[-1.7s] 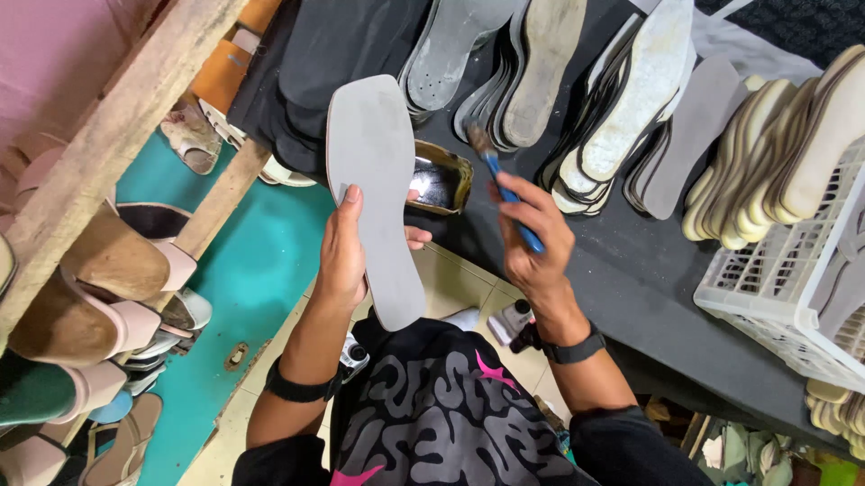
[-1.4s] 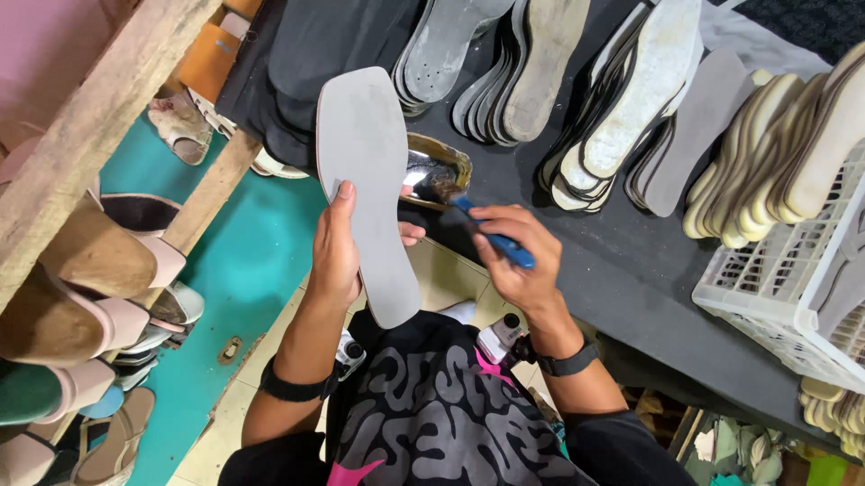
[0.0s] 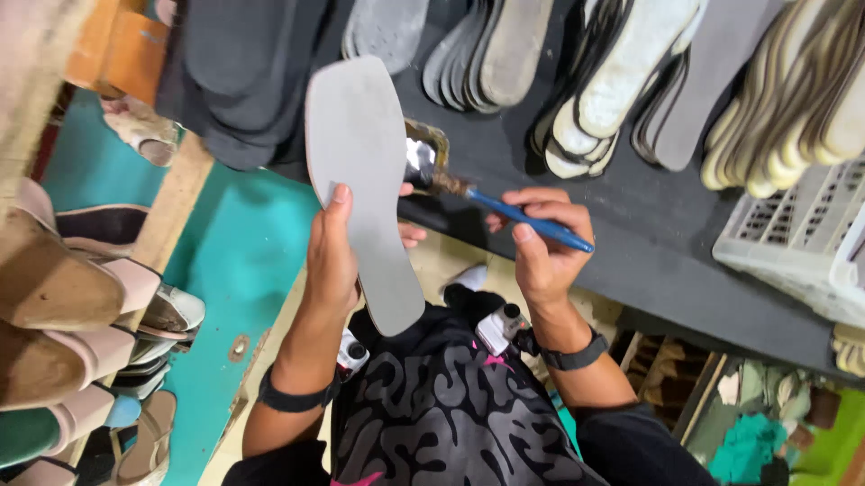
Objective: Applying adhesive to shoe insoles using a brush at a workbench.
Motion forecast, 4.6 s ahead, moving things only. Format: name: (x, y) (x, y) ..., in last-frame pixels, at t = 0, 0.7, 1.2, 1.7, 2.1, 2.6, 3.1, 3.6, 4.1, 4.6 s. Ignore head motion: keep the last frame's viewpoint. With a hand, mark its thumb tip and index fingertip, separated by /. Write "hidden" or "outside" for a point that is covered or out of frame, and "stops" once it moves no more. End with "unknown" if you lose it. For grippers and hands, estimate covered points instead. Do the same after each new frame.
gray foam insole: (366, 193) (386, 193) (422, 209) (619, 269) (737, 296) (770, 298) (766, 305) (771, 306) (760, 298) (747, 289)
blue-handled glue brush: (506, 211) (525, 188) (593, 186) (835, 315) outside outside outside outside outside outside
left hand: (335, 183)/(391, 177) (349, 186)/(408, 171) (369, 195)/(446, 179) (611, 230)/(640, 246) (749, 265)/(727, 298) (793, 268)/(767, 289) (793, 280)/(765, 290) (793, 292)/(768, 285) (777, 279)/(761, 279) (764, 269)/(754, 266)
right hand: (520, 225)/(533, 209) (538, 202)/(538, 185) (613, 198)/(614, 181) (808, 323)/(854, 329) outside outside (856, 397)/outside outside (853, 402)/outside (864, 421)/outside

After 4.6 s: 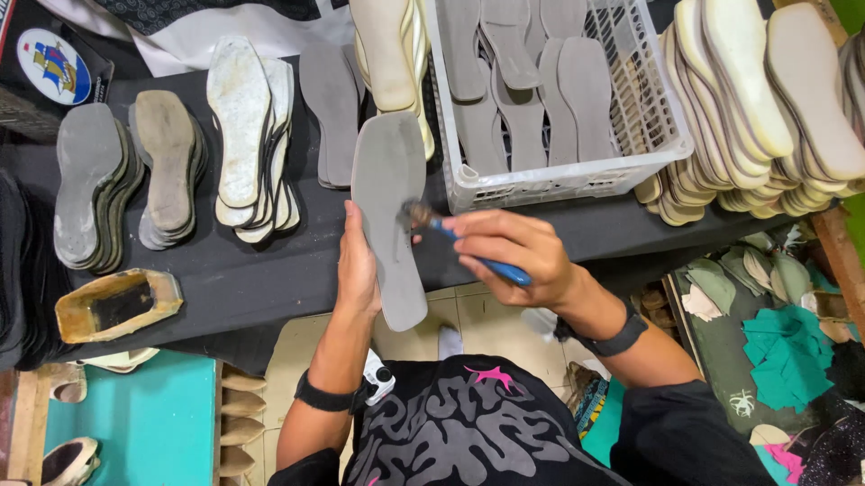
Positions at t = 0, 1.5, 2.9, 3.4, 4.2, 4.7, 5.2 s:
gray foam insole: (389, 219) (366, 196) (356, 176) (303, 155) (250, 167) (266, 204) (247, 217)
blue-handled glue brush: (464, 243) (435, 297) (453, 288) (428, 289) (355, 251) (244, 137) (198, 180)
left hand: (346, 205)/(395, 197) (322, 188)/(373, 180) (305, 170)/(363, 159) (258, 182)/(297, 144) (211, 188)/(267, 160) (216, 199)/(291, 192) (196, 208)/(270, 202)
right hand: (459, 264)/(457, 254) (437, 308)/(430, 299) (451, 301)/(447, 291) (429, 293)/(426, 287) (359, 257)/(353, 252) (245, 132)/(239, 121) (202, 178)/(186, 170)

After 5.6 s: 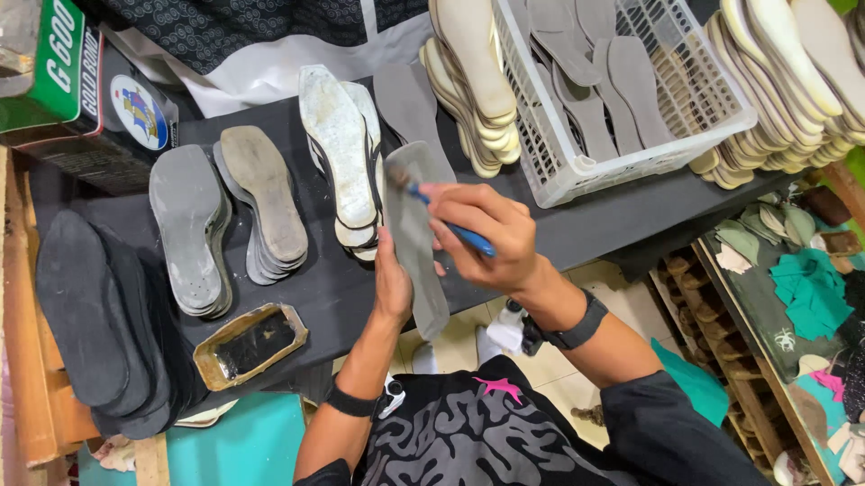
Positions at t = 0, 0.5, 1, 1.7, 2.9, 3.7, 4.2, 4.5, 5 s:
gray foam insole: (415, 240) (419, 246) (417, 254) (410, 250) (448, 247) (507, 202) (544, 207) (532, 200) (557, 228)
blue-handled glue brush: (443, 212) (444, 213) (444, 223) (434, 265) (490, 287) (613, 302) (665, 245) (665, 301) (675, 203)
left hand: (376, 228)/(426, 226) (384, 233)/(431, 237) (377, 234)/(431, 238) (341, 237)/(413, 227) (406, 220)/(459, 227) (466, 186)/(514, 180) (503, 193)/(546, 186) (494, 188)/(530, 178) (524, 206)/(552, 205)
right hand: (440, 216)/(439, 209) (440, 218)/(439, 207) (444, 243)/(442, 230) (438, 289)/(432, 278) (497, 304)/(490, 297) (616, 315)/(618, 310) (655, 252)/(663, 243) (663, 310)/(665, 302) (664, 212)/(675, 199)

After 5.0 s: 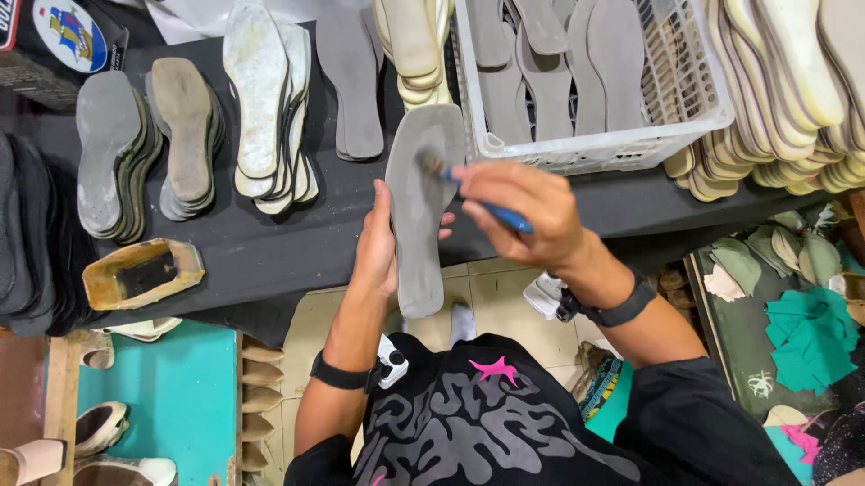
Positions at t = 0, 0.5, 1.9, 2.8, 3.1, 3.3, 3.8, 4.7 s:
gray foam insole: (420, 209) (415, 211) (405, 212) (403, 202) (407, 204) (411, 207) (405, 209) (352, 209)
blue-handled glue brush: (474, 194) (467, 214) (462, 147) (453, 210) (470, 185) (466, 229) (455, 225) (384, 249)
left hand: (373, 181)/(426, 184) (371, 187)/(425, 194) (362, 177)/(415, 189) (356, 168)/(411, 179) (361, 169)/(416, 180) (363, 171)/(418, 184) (362, 174)/(413, 181) (292, 174)/(356, 177)
right hand: (468, 203)/(467, 190) (469, 219)/(462, 211) (457, 155)/(457, 142) (452, 226)/(446, 215) (479, 191)/(473, 185) (463, 242)/(461, 232) (457, 236)/(453, 226) (382, 250)/(381, 245)

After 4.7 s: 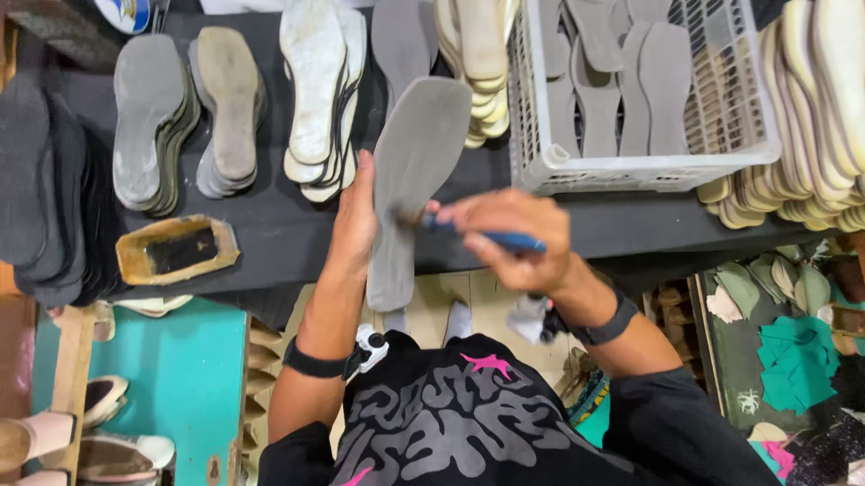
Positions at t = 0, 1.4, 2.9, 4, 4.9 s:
gray foam insole: (408, 192) (262, 164) (193, 197) (118, 256) (106, 315)
blue-handled glue brush: (468, 231) (271, 301) (240, 258) (240, 259) (164, 257)
left hand: (357, 150)/(411, 160) (191, 151)/(274, 148) (120, 205)/(208, 183) (40, 280)/(121, 238) (35, 343)/(111, 297)
right hand: (464, 233)/(467, 227) (268, 326)/(256, 314) (229, 277)/(213, 268) (214, 267)/(211, 265) (196, 318)/(149, 291)

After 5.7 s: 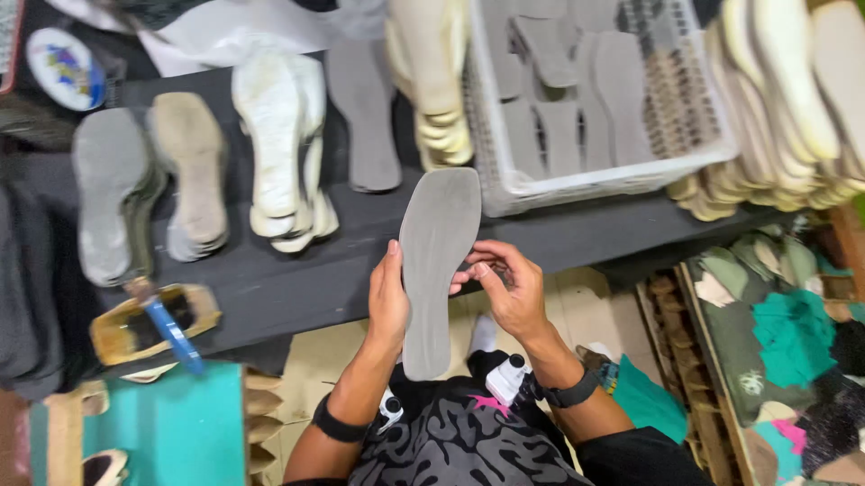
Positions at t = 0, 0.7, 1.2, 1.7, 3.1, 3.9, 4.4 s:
gray foam insole: (434, 270) (562, 198) (558, 94) outside (547, 15) (556, 12) (576, 16)
left hand: (389, 239)/(442, 243) (527, 178)/(558, 176) (505, 78)/(534, 82) outside outside outside/(505, 0) outside
right hand: (478, 264)/(476, 242) (583, 228)/(582, 208) (590, 129)/(590, 105) outside (558, 32)/(558, 36) (565, 19)/(563, 18) outside

